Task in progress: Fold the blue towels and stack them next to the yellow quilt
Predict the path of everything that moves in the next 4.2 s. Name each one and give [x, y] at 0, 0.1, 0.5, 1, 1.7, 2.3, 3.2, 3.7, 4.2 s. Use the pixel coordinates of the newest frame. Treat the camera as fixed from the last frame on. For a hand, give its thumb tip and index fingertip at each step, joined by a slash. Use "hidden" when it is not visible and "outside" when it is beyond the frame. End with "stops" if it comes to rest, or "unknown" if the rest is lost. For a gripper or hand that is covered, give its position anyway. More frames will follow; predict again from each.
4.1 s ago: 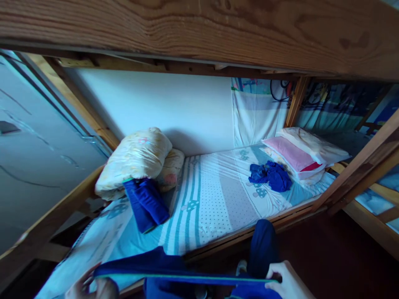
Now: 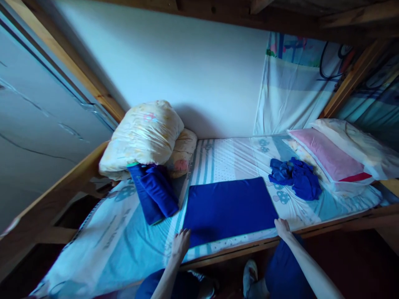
blue towel with green trim: [229, 210] [228, 210] [223, 207] [224, 208] [220, 210] [222, 210] [229, 209] stops
left hand: [185, 237]/[191, 233] [195, 228]/[199, 221] [208, 228]/[205, 215] [208, 225]/[204, 213] [208, 225]/[204, 213] [208, 225]/[204, 214] [206, 226]/[205, 215] [243, 212]/[244, 201] [212, 219]/[215, 208]

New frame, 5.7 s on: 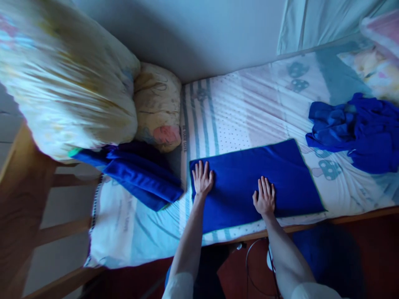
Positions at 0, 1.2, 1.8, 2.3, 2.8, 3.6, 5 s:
blue towel with green trim: [251, 184] [238, 186] [237, 188] [236, 189] [236, 189] [234, 186] [244, 188]
left hand: [210, 170]/[204, 161] [235, 193]/[230, 181] [235, 193]/[230, 181] [235, 193]/[230, 181] [235, 193]/[230, 181] [235, 193]/[231, 181] [256, 224]/[258, 230]
right hand: [257, 191]/[258, 178] [254, 192]/[254, 178] [285, 160]/[288, 149] [254, 172]/[252, 159] [287, 148]/[290, 138] [240, 153]/[246, 152] [241, 153]/[243, 152]

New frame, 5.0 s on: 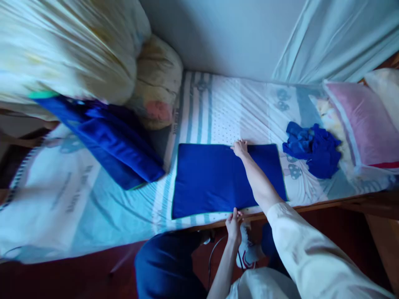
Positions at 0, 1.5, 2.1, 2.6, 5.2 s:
blue towel with green trim: [229, 176] outside [276, 293] [258, 198] [236, 194]
right hand: [230, 146]/[232, 147] outside [365, 270]/[351, 240] [329, 186]/[324, 176] [269, 211]/[271, 214]

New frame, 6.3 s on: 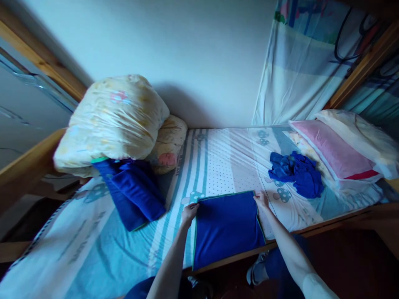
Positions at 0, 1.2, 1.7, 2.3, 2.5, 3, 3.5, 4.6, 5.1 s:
blue towel with green trim: [228, 227] [227, 222] [224, 208] [224, 209] [225, 207] [225, 207] [226, 208] [226, 208] [230, 223]
left hand: [199, 202]/[198, 204] [195, 195]/[197, 195] [214, 197]/[209, 188] [221, 208]/[218, 197] [207, 214]/[202, 203] [205, 229]/[199, 217] [194, 248]/[194, 236] unknown
right hand: [254, 196]/[254, 194] [250, 187]/[250, 186] [234, 195]/[235, 185] [233, 204]/[234, 192] [241, 203]/[244, 192] [244, 218]/[247, 205] [255, 223]/[254, 215] [258, 220]/[259, 220] [265, 238]/[264, 235]

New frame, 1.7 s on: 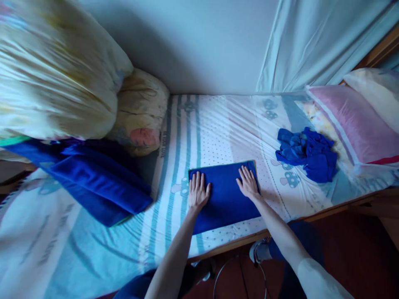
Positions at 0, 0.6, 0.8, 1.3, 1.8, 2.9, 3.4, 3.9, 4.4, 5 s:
blue towel with green trim: [224, 194] [224, 196] [225, 193] [225, 193] [226, 194] [227, 194] [232, 211] [232, 212] [231, 204] [230, 205]
left hand: [212, 183]/[205, 172] [221, 195]/[217, 182] [205, 201]/[198, 190] [204, 218]/[196, 205] [193, 237]/[192, 224] unknown
right hand: [235, 180]/[237, 168] [234, 190]/[236, 176] [244, 189]/[247, 176] [247, 205]/[250, 191] [260, 210]/[258, 200] [263, 206]/[264, 206] [270, 224]/[269, 222] [270, 226]/[266, 222] [265, 213]/[265, 210] [264, 210]/[268, 214]

